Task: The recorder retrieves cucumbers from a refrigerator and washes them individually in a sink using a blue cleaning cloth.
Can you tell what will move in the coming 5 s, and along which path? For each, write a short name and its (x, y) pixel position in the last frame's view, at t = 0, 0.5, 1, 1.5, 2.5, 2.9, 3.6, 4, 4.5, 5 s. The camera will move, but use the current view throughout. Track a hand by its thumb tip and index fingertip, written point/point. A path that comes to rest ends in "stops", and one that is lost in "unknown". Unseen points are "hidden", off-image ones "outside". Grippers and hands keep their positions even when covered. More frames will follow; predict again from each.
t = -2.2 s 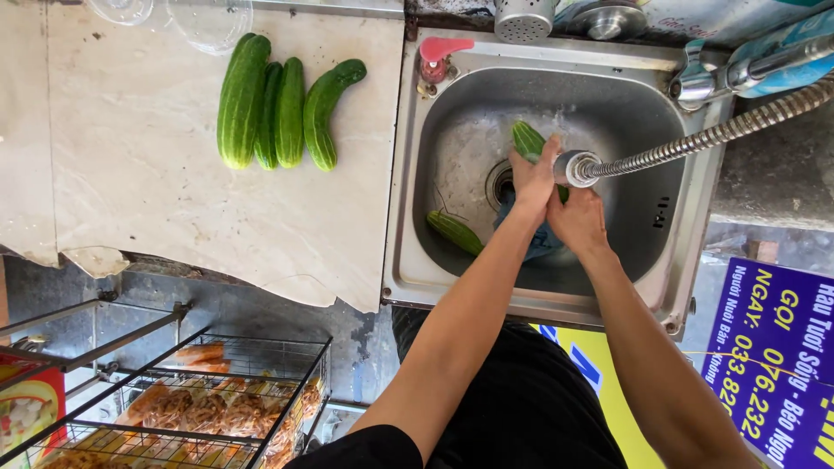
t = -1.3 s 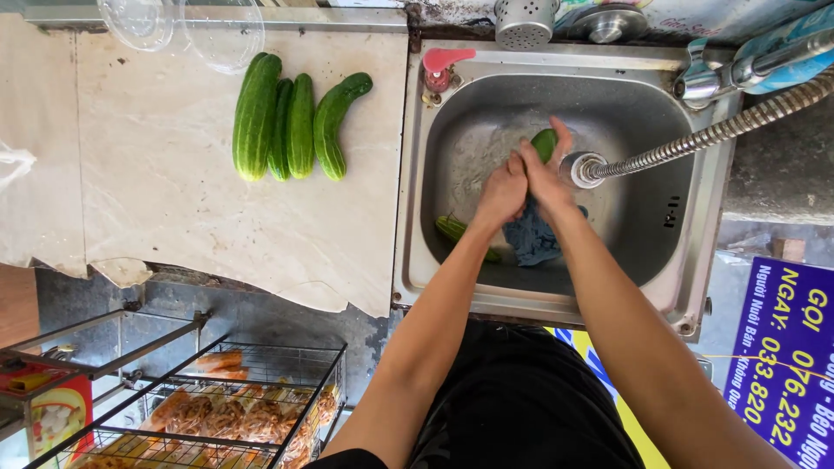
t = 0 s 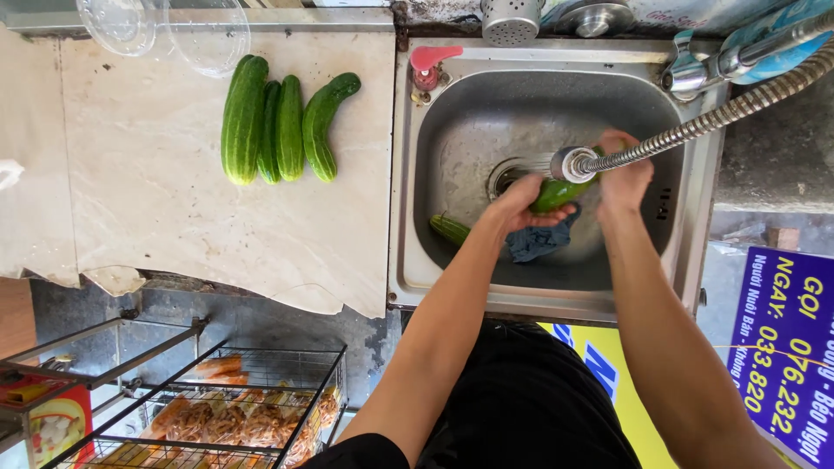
large thick green cucumber: (563, 190) (525, 180) (388, 137) (342, 104) (339, 115) stops
small pale striped cucumber: (453, 231) (453, 231) (453, 231) (458, 232) (532, 192) (544, 147) (532, 157) (528, 141) (552, 190) (550, 162)
left hand: (547, 175)/(570, 193) (543, 179)/(512, 193) (401, 163)/(367, 137) (369, 126)/(332, 90) (529, 137)/(541, 150) (530, 156)/(543, 174) (512, 157)/(510, 169) (524, 143)/(514, 140) (539, 132)/(562, 143) (526, 157)/(537, 176)
right hand: (606, 136)/(606, 130) (536, 126)/(536, 137) (501, 182)/(494, 182) (468, 248)/(469, 219) (539, 189)/(534, 191) (527, 156)/(561, 139) (524, 142)/(537, 134) (529, 153)/(515, 153) (559, 181)/(555, 183) (552, 137)/(577, 116)

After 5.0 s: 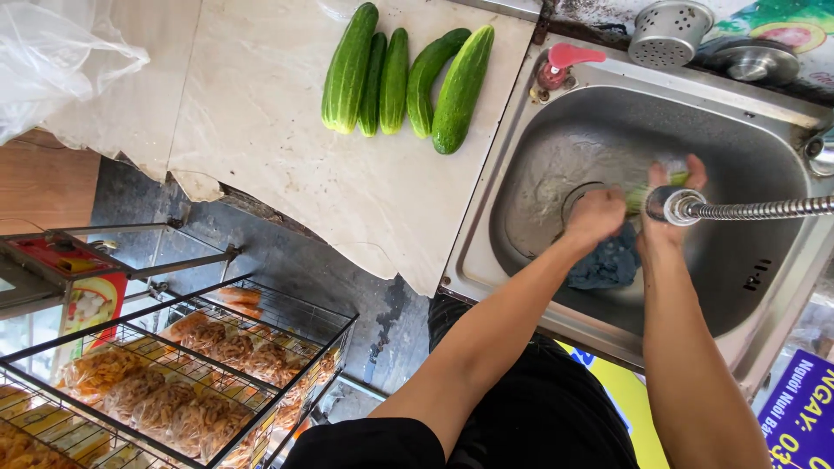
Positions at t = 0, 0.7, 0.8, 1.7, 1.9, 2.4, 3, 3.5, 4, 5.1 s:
small pale striped cucumber: (645, 194) (644, 186) (648, 173) (558, 181) (554, 185) (558, 195) (559, 192) (544, 163) (465, 147) (316, 104)
blue cleaning cloth: (606, 259) (606, 259) (606, 259) (606, 259) (593, 244) (768, 294) (643, 269) (640, 269) (597, 286) (578, 154)
left hand: (615, 184)/(617, 206) (646, 171)/(641, 195) (655, 172)/(657, 186) (570, 192)/(550, 172) (565, 196)/(550, 176) (569, 206)/(554, 184) (572, 200)/(553, 184) (549, 166)/(542, 167) (462, 152)/(469, 146) (288, 105)/(325, 110)
right hand: (651, 171)/(685, 157) (626, 212)/(617, 203) (645, 236)/(646, 221) (658, 234)/(678, 226) (581, 277)/(598, 232) (810, 306)/(776, 284) (644, 260)/(659, 239) (632, 228)/(663, 208) (570, 269)/(584, 270) (558, 133)/(561, 157)

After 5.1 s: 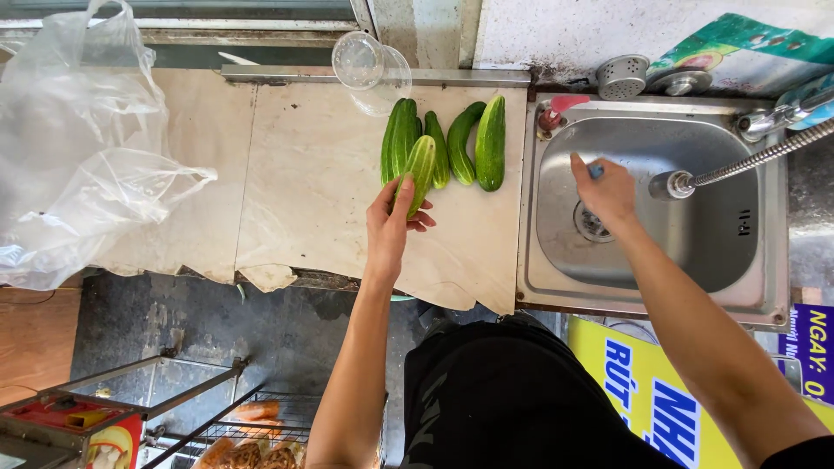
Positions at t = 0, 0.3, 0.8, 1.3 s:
large thick green cucumber: (490, 143) (490, 143) (491, 142) (468, 134)
small pale striped cucumber: (416, 176) (388, 164) (357, 146) (382, 143)
blue cleaning cloth: (596, 172) (559, 43) (543, 96) (543, 96)
left hand: (405, 179)/(419, 179) (378, 170)/(387, 163) (365, 139)/(374, 155) (384, 131)/(391, 140)
right hand: (578, 160)/(582, 178) (547, 73)/(545, 27) (491, 148)/(512, 128) (462, 126)/(459, 129)

